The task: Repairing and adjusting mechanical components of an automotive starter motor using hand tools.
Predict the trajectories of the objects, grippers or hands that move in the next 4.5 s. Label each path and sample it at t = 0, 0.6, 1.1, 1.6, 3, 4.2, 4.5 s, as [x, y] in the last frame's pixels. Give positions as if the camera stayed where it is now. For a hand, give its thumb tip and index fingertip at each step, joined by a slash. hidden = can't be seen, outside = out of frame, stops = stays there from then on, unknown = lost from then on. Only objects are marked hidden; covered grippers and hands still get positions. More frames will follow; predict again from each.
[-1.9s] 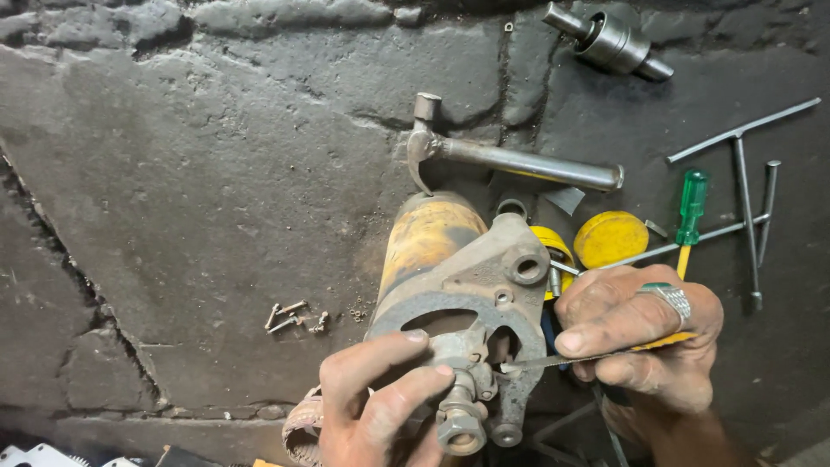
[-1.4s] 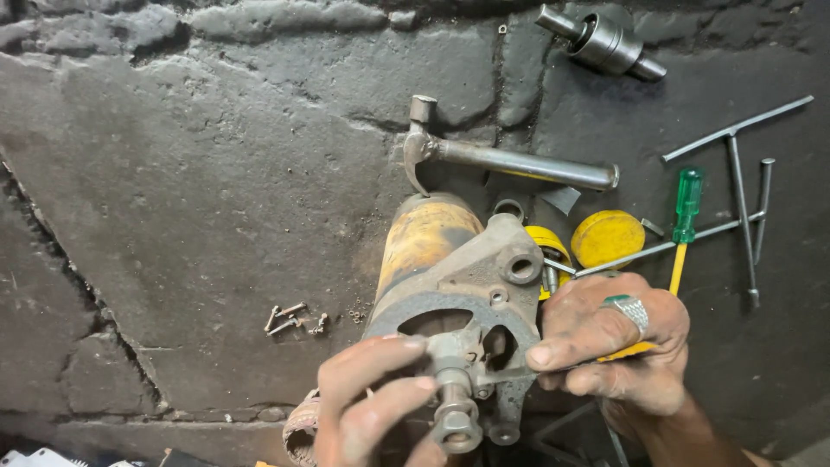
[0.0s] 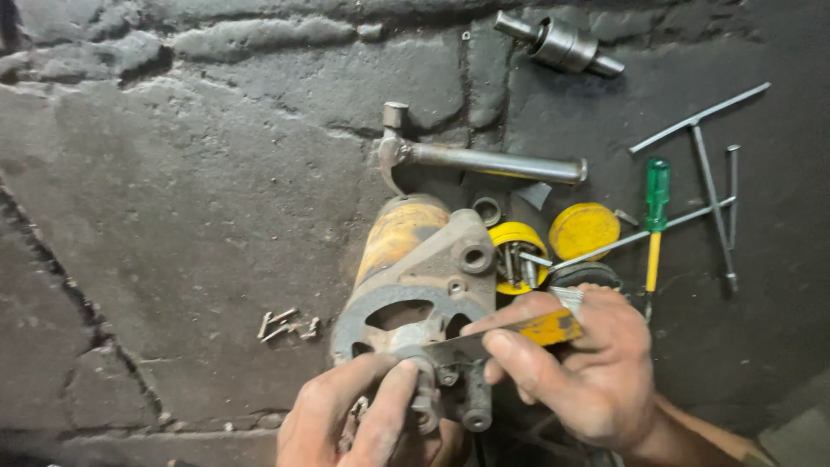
yellow and gray starter motor: [415, 311] [363, 353] [366, 360] [426, 392] [454, 363] [431, 359] [438, 362]
hacksaw blade piece with yellow end: [501, 339] [722, 165] [646, 261] [667, 246] stops
steel claw hammer: [467, 160] [467, 160] [467, 160] [467, 160] [598, 358] [620, 413] [598, 332]
left hand: [433, 402]/[408, 367] [372, 385]/[369, 372] [376, 362]/[344, 360] [409, 414]/[399, 402] [465, 449]/[472, 416] [425, 416]/[418, 403] [429, 416]/[421, 403]
right hand: [499, 338]/[477, 330] outside [652, 287]/[652, 292] [718, 254]/[760, 233] [638, 363]/[592, 381] [610, 446]/[590, 382] [617, 378]/[606, 322]

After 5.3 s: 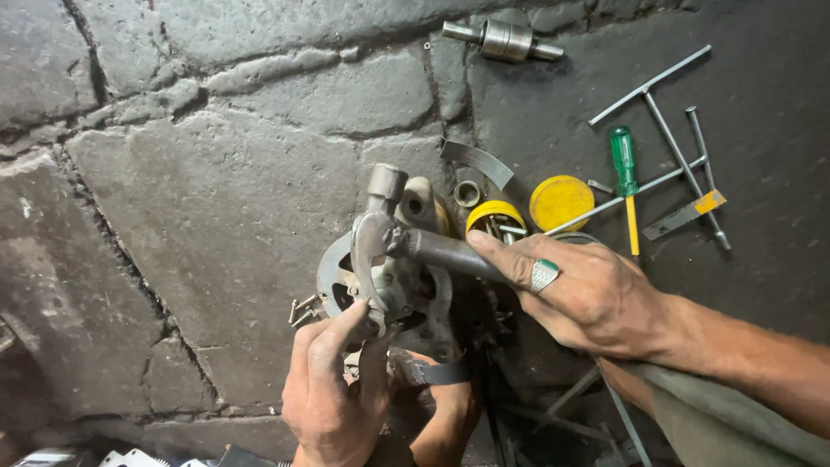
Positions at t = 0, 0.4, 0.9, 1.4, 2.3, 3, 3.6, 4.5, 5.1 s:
steel claw hammer: [473, 259] [481, 250] [471, 265] [481, 235] [472, 261] [472, 260] [516, 299] [504, 276] [500, 279]
right hand: [528, 286]/[479, 235] [527, 283]/[480, 231] [525, 286]/[479, 234] [532, 279]/[488, 222] [527, 291]/[481, 239] [530, 288]/[479, 240] [551, 272]/[518, 327] [526, 280]/[513, 324] [524, 284]/[508, 325]

